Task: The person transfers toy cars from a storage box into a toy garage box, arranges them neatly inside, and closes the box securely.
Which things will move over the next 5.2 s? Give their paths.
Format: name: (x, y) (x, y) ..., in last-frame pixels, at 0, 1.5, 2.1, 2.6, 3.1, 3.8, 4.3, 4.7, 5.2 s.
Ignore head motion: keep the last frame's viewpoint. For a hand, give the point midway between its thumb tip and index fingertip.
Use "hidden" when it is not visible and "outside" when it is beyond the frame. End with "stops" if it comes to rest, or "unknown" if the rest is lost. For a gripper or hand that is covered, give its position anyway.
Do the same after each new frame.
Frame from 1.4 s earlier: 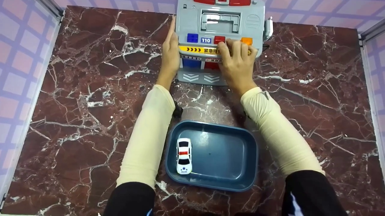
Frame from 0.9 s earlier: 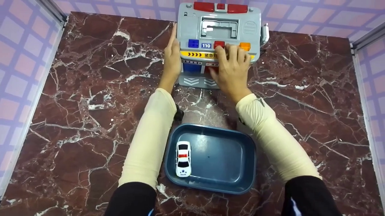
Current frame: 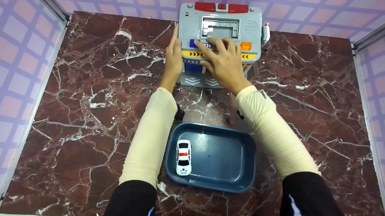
white toy police car: (183, 157) (183, 157) (183, 157) (183, 157) (183, 157) (183, 157) (187, 157) (189, 143) (192, 134)
left hand: (174, 29) (179, 34) (180, 34) (178, 40) (180, 41) (177, 41) (178, 41) (179, 40) (178, 33)
right hand: (195, 49) (194, 49) (197, 51) (188, 113) (183, 143) (181, 149) (183, 148) (186, 133) (189, 122)

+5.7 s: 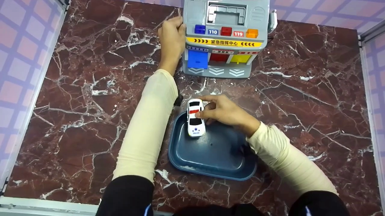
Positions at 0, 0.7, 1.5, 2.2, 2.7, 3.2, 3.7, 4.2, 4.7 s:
white toy police car: (196, 118) (196, 109) (198, 97) (201, 86) (201, 83) (200, 81) (200, 79) (201, 76) (200, 76)
right hand: (194, 105) (194, 99) (199, 85) (198, 79) (199, 77) (198, 73) (198, 71) (201, 67) (200, 64)

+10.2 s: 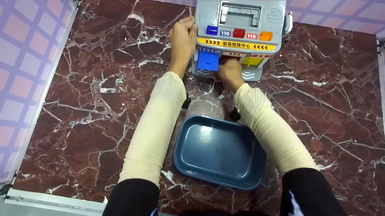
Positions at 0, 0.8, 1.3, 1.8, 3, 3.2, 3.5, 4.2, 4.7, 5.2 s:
right hand: (211, 64) (211, 62) (210, 64) (211, 63) (213, 61) (214, 61) (214, 61) (216, 62) stops

